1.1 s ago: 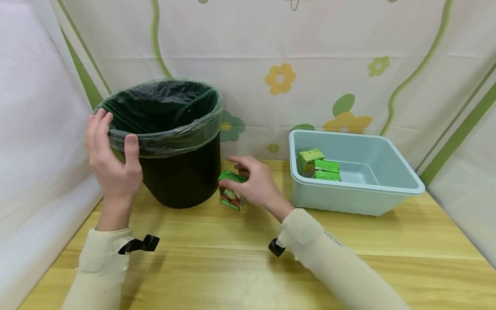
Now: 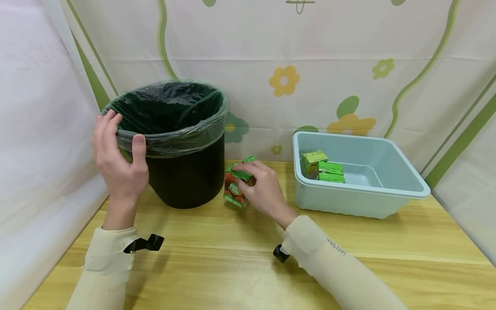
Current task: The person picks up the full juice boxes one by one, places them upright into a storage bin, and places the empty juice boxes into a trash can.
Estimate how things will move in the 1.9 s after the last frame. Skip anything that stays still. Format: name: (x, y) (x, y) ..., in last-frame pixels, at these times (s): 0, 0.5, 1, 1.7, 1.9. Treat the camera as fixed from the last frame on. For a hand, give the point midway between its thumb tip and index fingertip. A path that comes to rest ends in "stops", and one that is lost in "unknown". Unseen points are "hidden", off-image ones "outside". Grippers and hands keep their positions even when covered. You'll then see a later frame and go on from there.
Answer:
red and green juice box: (236, 187) (235, 171) (240, 146) (236, 111) (231, 100)
right hand: (232, 176) (233, 156) (245, 125) (248, 84) (245, 71)

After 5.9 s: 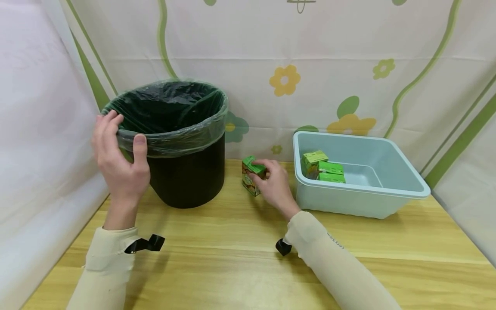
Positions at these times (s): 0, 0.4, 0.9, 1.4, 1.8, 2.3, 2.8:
brown and green juice box: (253, 176) (251, 176) (247, 158) (242, 140) (242, 119) (240, 95) (220, 72)
right hand: (250, 169) (251, 166) (249, 146) (247, 127) (250, 106) (247, 78) (224, 65)

